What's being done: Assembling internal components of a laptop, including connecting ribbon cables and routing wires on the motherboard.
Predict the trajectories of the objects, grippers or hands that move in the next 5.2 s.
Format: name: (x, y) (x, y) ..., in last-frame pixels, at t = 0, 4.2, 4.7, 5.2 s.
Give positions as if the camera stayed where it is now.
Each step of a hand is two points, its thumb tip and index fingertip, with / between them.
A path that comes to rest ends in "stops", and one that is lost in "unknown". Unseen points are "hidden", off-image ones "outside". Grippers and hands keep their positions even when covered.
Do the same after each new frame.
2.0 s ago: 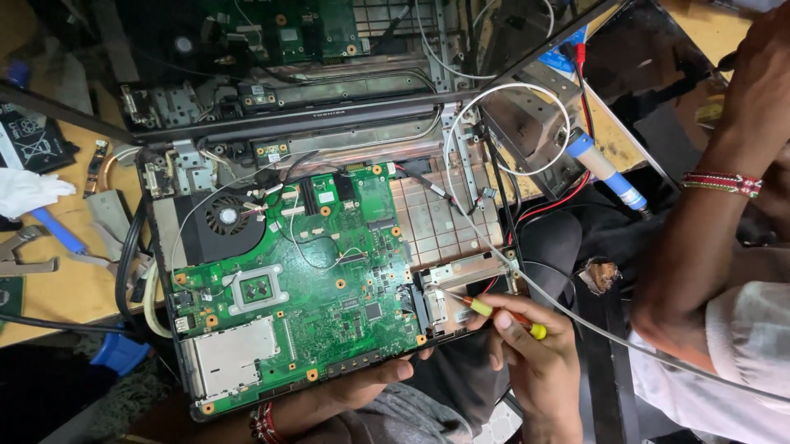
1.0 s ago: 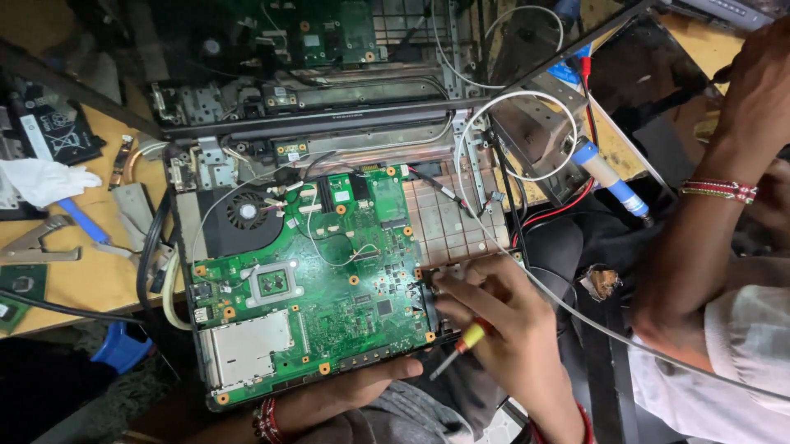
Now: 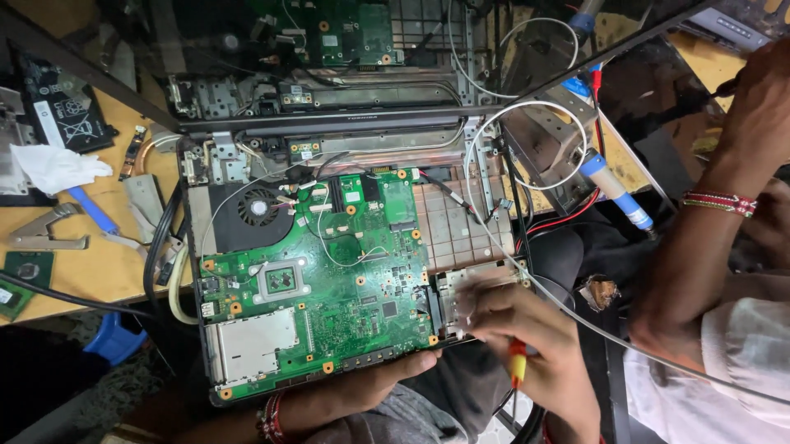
red and yellow screwdriver: (518, 368) (427, 252) (443, 232) (469, 345)
opened laptop with exposed motherboard: (355, 215) (348, 190) (353, 191) (358, 193)
black power jack cable: (452, 194) (419, 198) (435, 189) (461, 192)
left hand: (428, 357)/(438, 336) (380, 323)/(400, 301) (380, 330)/(401, 304) (378, 336)/(400, 309)
right hand: (470, 336)/(467, 331) (768, 55)/outside (638, 152)/(630, 146) (467, 309)/(445, 289)

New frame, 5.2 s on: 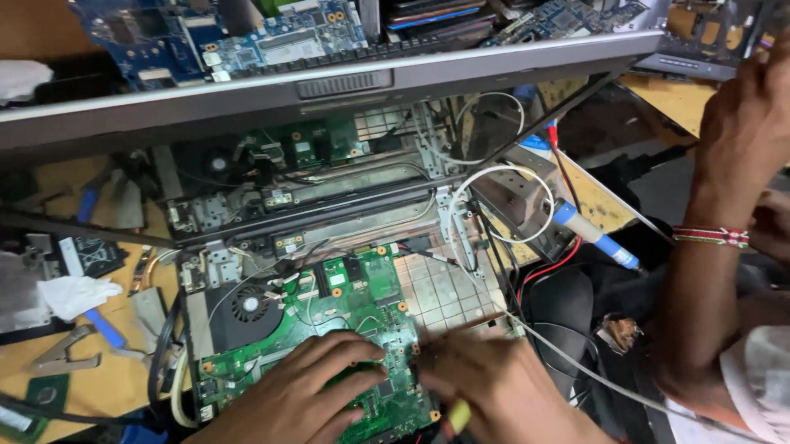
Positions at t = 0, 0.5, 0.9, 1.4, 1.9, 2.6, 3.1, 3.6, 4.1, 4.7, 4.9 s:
red and yellow screwdriver: (458, 417) (551, 334) (490, 264) (492, 234) (478, 225) (485, 239) (498, 277) (481, 271) (482, 257) (475, 209) (475, 211)
black power jack cable: (432, 257) (432, 257) (432, 257) (433, 244) (430, 241) (431, 242) (434, 242) (428, 246) (428, 244) (428, 235) (430, 235)
left hand: (367, 416)/(388, 385) (369, 410)/(391, 379) (367, 411)/(391, 378) (369, 411)/(390, 379) (370, 413)/(389, 382) (372, 414)/(390, 381) (377, 418)/(397, 380) (377, 419)/(393, 383) (366, 430)/(391, 388) (354, 440)/(379, 397) (354, 439)/(381, 398)
right hand: (452, 376)/(427, 359) (541, 322)/(538, 311) (504, 259)/(481, 234) (487, 215)/(485, 210) (477, 197)/(478, 201) (486, 221)/(479, 206) (520, 278)/(489, 240) (508, 277)/(472, 240) (493, 257)/(478, 239) (481, 213)/(494, 224) (485, 216)/(492, 224)

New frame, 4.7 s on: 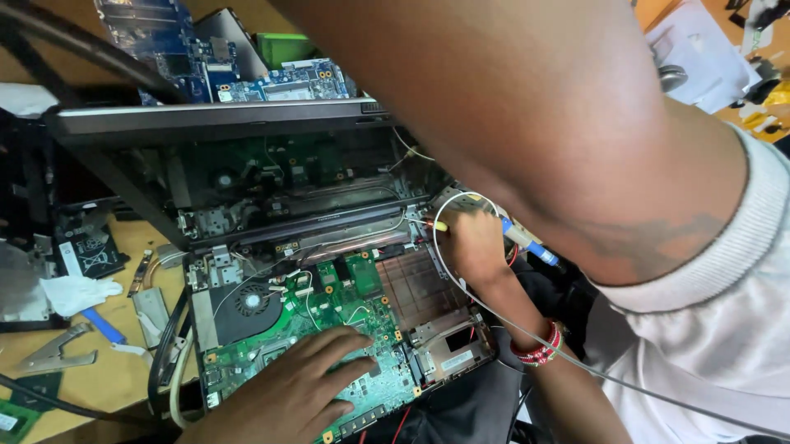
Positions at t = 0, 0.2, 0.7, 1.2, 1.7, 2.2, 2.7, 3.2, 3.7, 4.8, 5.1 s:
red and yellow screwdriver: (438, 226) (439, 227) (434, 241) (430, 253) (440, 289) (485, 321) stops
black power jack cable: (401, 248) (403, 248) (403, 247) (403, 250) (406, 246) (406, 246) (435, 230) hidden hidden (442, 238) hidden
left hand: (354, 412)/(374, 372) (353, 412)/(375, 373) (352, 410)/(374, 371) (354, 406)/(372, 366) (350, 398)/(379, 356) (354, 296)/(412, 260) (432, 231)/(427, 229) (425, 224)/(427, 226) (434, 225)/(434, 224) (444, 223)/(438, 217) (441, 218)/(436, 222)
right hand: (444, 229)/(454, 237) (447, 230)/(452, 237) (443, 248)/(444, 240) (451, 259)/(438, 226) (452, 287)/(439, 259) (478, 305)/(470, 284) (479, 307)/(472, 297) stops

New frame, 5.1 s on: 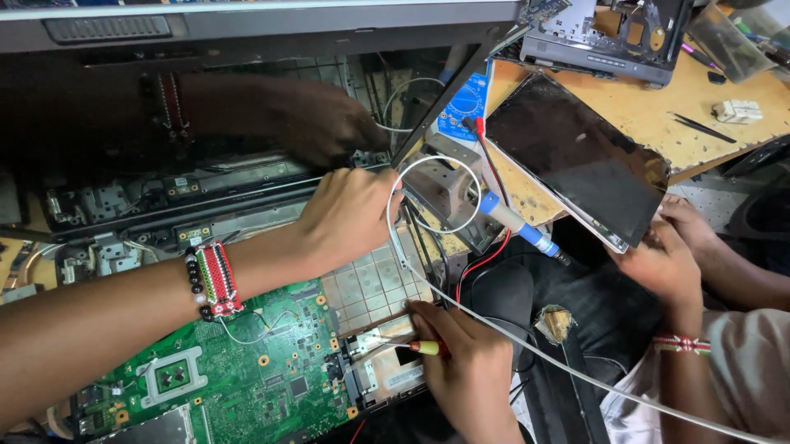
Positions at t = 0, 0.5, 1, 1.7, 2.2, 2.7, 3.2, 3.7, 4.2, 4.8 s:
red and yellow screwdriver: (426, 347) (426, 345) (425, 344) (425, 344) (424, 348) (422, 348) (421, 346) (417, 349) (417, 361) (329, 347)
black power jack cable: hidden hidden hidden hidden (379, 225) hidden hidden hidden (343, 233) (343, 233)
left hand: (391, 194)/(386, 199) (375, 200)/(383, 199) (367, 200)/(378, 199) (363, 206)/(369, 217) (351, 218)/(385, 203) (350, 227)/(378, 219) (354, 227)/(386, 223) (345, 237)/(363, 231) (156, 321)/(195, 287) (175, 370)/(188, 327)
right hand: (419, 320)/(411, 305) (421, 319)/(410, 303) (420, 318)/(409, 302) (417, 318)/(409, 304) (419, 320)/(409, 306) (418, 320)/(406, 305) (416, 319)/(404, 304) (416, 325)/(404, 307) (403, 329)/(398, 312) (356, 335)/(285, 289)

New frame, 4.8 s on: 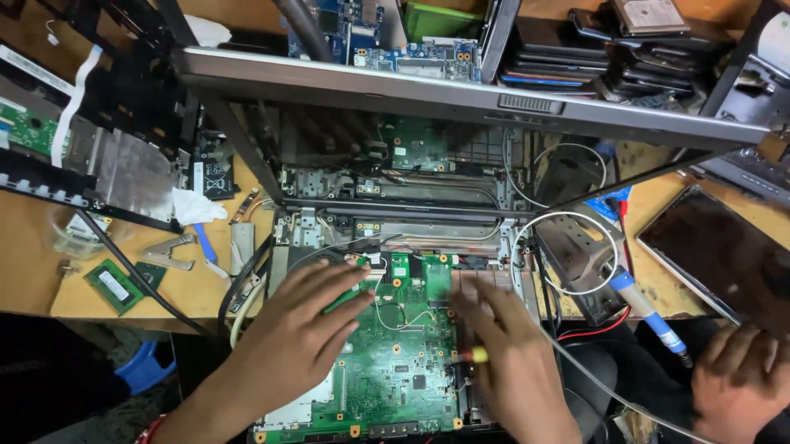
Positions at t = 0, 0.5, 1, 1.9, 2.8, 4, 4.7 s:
red and yellow screwdriver: (475, 355) (460, 336) (463, 339) stops
thin grey antenna wire: (321, 250) (321, 250) (321, 250) hidden hidden (390, 239) (356, 246)
thin white antenna wire: (383, 323) (383, 323) (383, 323) (383, 323) (383, 323) (369, 294) (318, 305)
left hand: (355, 326)/(373, 296) (351, 329)/(369, 289) (278, 322)/(272, 287) (340, 287)/(350, 243) (388, 288)/(394, 245) (373, 249)/(372, 265) (353, 248)/(351, 245)
right hand: (496, 354)/(454, 293) (487, 344)/(442, 274) (481, 343)/(441, 274) (489, 352)/(443, 275) (486, 348)/(442, 277) (482, 346)/(445, 277) (478, 352)/(441, 282)

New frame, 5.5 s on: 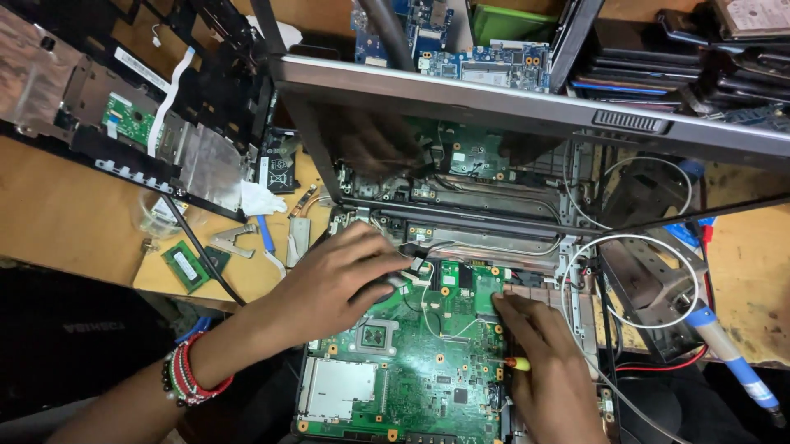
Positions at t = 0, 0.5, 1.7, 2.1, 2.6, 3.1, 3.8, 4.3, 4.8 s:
red and yellow screwdriver: (518, 364) (518, 364) (519, 365) (520, 362) (517, 360) (515, 361) (501, 352) (504, 360) (580, 426)
thin grey antenna wire: (407, 253) (379, 251) (366, 255) (358, 255) (345, 260) (384, 270) hidden hidden hidden
left hand: (392, 289)/(410, 256) (357, 263)/(368, 252) (340, 282)/(354, 270) (356, 356)/(346, 321) (346, 311)/(351, 306) (376, 392)/(390, 371) (418, 297)/(427, 255) (468, 350)/(486, 304) (476, 352)/(490, 313)
right hand: (534, 376)/(496, 295) (538, 374)/(496, 294) (532, 373)/(497, 294) (532, 371)/(497, 292) (526, 367)/(493, 292) (530, 370)/(493, 292) (527, 361)/(494, 284) (527, 373)/(499, 290) (586, 431)/(537, 344)

